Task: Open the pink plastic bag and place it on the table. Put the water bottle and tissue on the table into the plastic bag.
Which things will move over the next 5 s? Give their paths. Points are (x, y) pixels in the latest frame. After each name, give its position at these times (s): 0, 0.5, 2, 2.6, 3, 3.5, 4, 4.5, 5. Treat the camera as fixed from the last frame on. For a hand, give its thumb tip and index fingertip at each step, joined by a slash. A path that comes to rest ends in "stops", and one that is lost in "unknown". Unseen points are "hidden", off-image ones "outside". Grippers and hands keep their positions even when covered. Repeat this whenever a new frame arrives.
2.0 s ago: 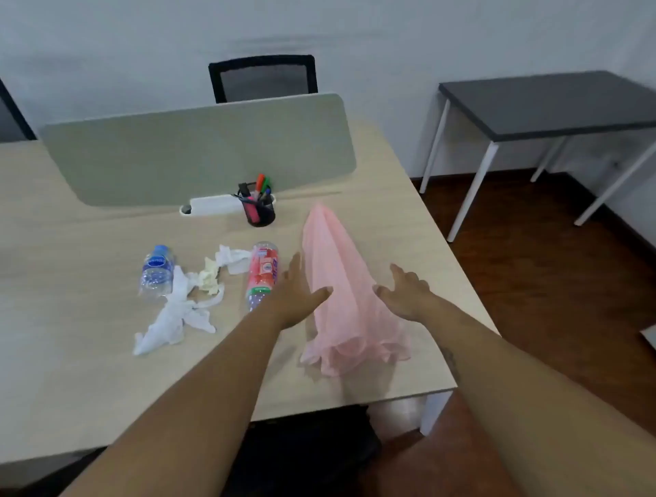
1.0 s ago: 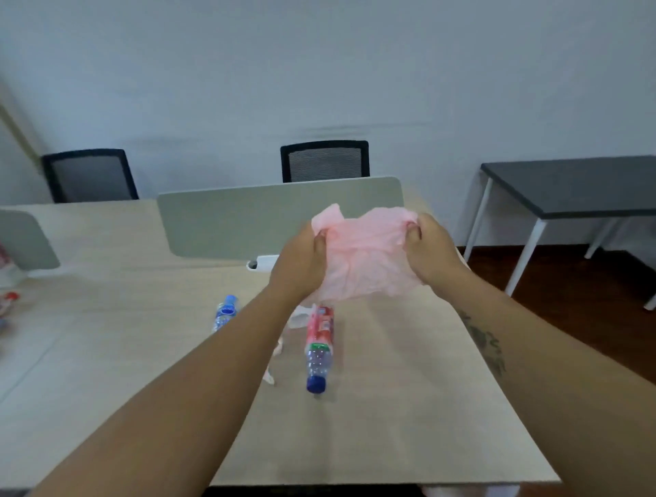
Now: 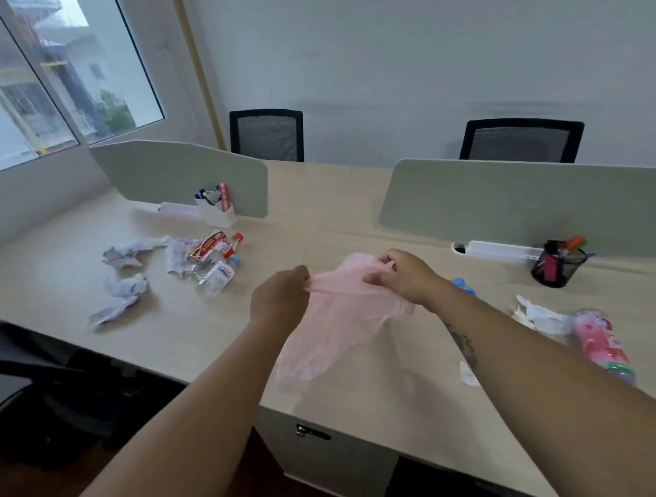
pink plastic bag: (338, 313) (342, 276) (338, 247) (374, 265) (374, 265) (368, 244) (385, 259) (393, 249) (402, 245)
small blue-label water bottle: (463, 288) (463, 288) (463, 288) (463, 288) (435, 303) (388, 281) (351, 264) stops
long white tissue: (468, 374) (468, 374) (468, 374) (468, 374) (468, 374) (468, 374) (468, 374) (411, 290) (420, 295)
left hand: (296, 286)/(305, 281) (304, 225)/(307, 227) (338, 210)/(332, 223) (389, 241)/(381, 258) (393, 237)/(395, 250) (395, 241)/(399, 257) (419, 268)/(418, 282) (425, 251)/(423, 268) (437, 249)/(430, 267)
right hand: (362, 276)/(376, 268) (385, 237)/(387, 233) (383, 279)/(435, 269) (452, 311)/(486, 289) (427, 319)/(453, 294) (372, 292)/(396, 270) (453, 352)/(491, 340) (423, 290)/(426, 292) (483, 306)/(514, 288)

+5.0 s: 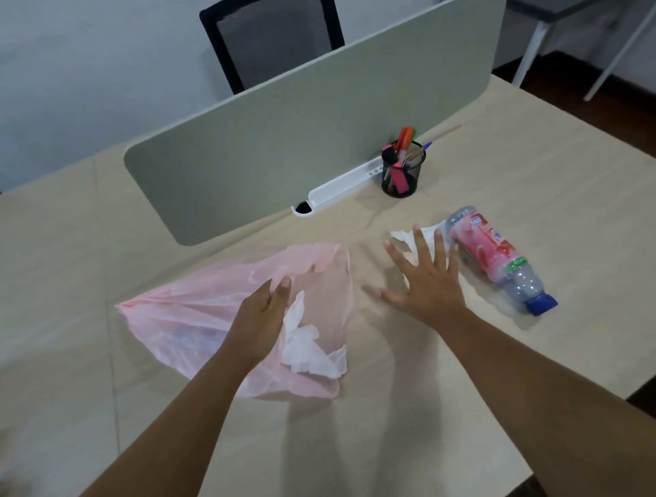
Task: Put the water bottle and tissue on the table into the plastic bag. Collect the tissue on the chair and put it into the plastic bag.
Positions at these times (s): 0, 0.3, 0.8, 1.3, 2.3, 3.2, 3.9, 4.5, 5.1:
pink plastic bag: (231, 316) (243, 302) (211, 309) (242, 310) (241, 327) (163, 244) (247, 359) (293, 371) (356, 388)
crumpled yellow and white tissues: (415, 241) (414, 250) (270, 317) (306, 320) (306, 320) hidden hidden hidden hidden
pink-label bottle with blue cap: (499, 258) (499, 258) (499, 258) (491, 253) (240, 322) hidden hidden hidden hidden
left hand: (284, 276)/(293, 303) (287, 273)/(297, 293) (240, 260)/(252, 288) (295, 269)/(299, 293) (189, 302)/(209, 304) outside (229, 334)/(234, 315) (343, 462)/(343, 426) outside/(441, 443)
right hand: (376, 289)/(388, 240) (396, 270)/(404, 253) (259, 343)/(253, 307) (489, 291)/(506, 241) (332, 308)/(336, 310) (305, 140)/(304, 154) (381, 345)/(386, 305) outside outside

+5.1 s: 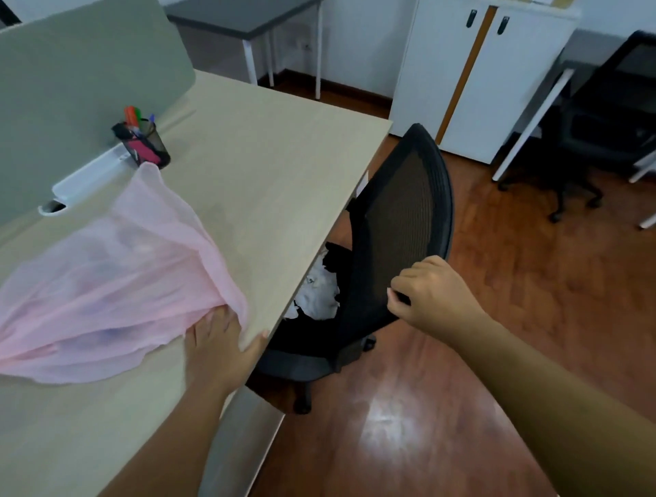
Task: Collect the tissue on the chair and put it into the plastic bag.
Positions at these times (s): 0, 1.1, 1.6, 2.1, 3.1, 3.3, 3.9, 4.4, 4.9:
pink plastic bag: (118, 287) (118, 287) (109, 267) (100, 280) stops
black mesh office chair: (374, 261) (381, 249) stops
crumpled white tissue wad: (308, 302) (308, 302) (308, 302) (308, 302) (328, 300) (331, 299) (335, 297) (335, 304) (329, 304)
bunch of white tissues: (322, 279) (322, 279) (322, 279) (322, 279) (350, 285) (346, 278) (352, 282) stops
left hand: (262, 328)/(234, 305) (255, 308)/(221, 302) (193, 301)/(129, 264) (307, 277)/(283, 254) (332, 320)/(329, 299) (329, 313)/(329, 303) (332, 282)/(336, 275) (352, 304)/(329, 270) (320, 313)/(324, 298)
right hand: (392, 289)/(410, 306) (359, 301)/(366, 297) (219, 294)/(187, 260) (343, 254)/(340, 218) (357, 300)/(354, 291) (354, 303)/(348, 276) (364, 300)/(364, 289) (355, 309)/(344, 275) (351, 296)/(351, 282)

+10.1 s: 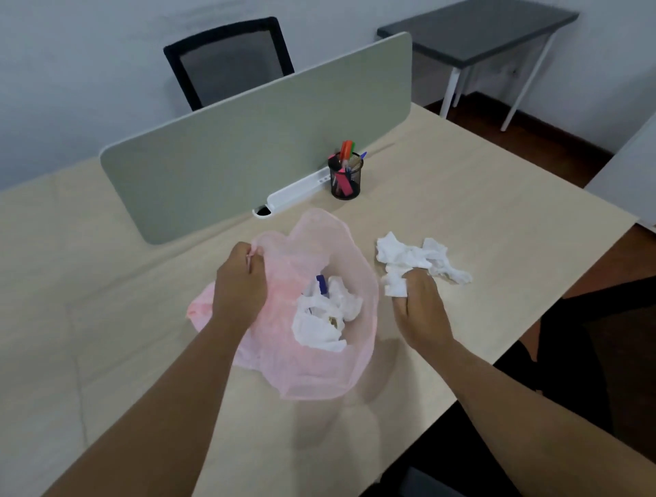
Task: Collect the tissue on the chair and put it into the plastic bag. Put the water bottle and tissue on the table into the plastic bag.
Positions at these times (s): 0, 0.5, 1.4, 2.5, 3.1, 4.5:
pink plastic bag: (297, 307) (304, 301) (286, 310) (286, 306) (356, 368) (335, 398)
black mesh office chair: (569, 384) (569, 384) (569, 384) (569, 384) (592, 427) (586, 473)
bunch of white tissues: (418, 258) (411, 249) (308, 275) hidden hidden hidden
left hand: (255, 249)/(252, 268) (272, 231)/(269, 251) (247, 228)/(244, 252) (188, 255)/(201, 263) (393, 312)/(390, 319) (271, 341)/(264, 358)
right hand: (400, 284)/(399, 292) (385, 250)/(402, 222) (289, 313)/(295, 290) (372, 255)/(351, 245) outside (397, 390)/(399, 313)

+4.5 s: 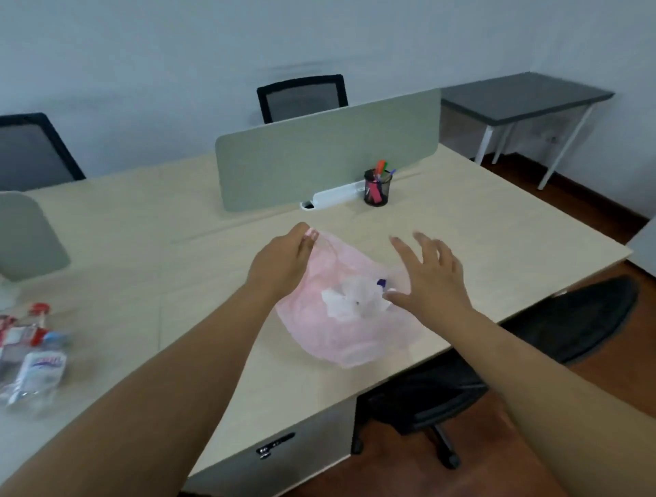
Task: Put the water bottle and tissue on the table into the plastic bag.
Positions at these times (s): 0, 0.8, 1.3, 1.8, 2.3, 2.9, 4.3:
pink plastic bag: (343, 302) (151, 326) (146, 321) (143, 321) (152, 318) (158, 311) (157, 296)
white-label water bottle: (39, 373) (39, 373) (30, 328) (118, 321) (118, 321) hidden hidden
clear Coca-Cola bottle with red cap: (23, 336) (23, 336) (23, 336) (23, 336) (72, 305) (132, 309) (154, 287)
red and gold Coca-Cola can: hidden outside outside outside outside outside (160, 298)
left hand: (312, 232)/(305, 246) (19, 399)/outside (20, 350)/(12, 340) (74, 316)/(58, 305) (41, 328)/(37, 313) (97, 310)/(111, 307) (160, 314)/(168, 297)
right hand: (386, 294)/(394, 242) (126, 287)/(140, 292) (161, 266)/(171, 281) (173, 270)/(178, 285) (174, 255)/(183, 273) (191, 239)/(193, 256) (193, 238)/(197, 248)

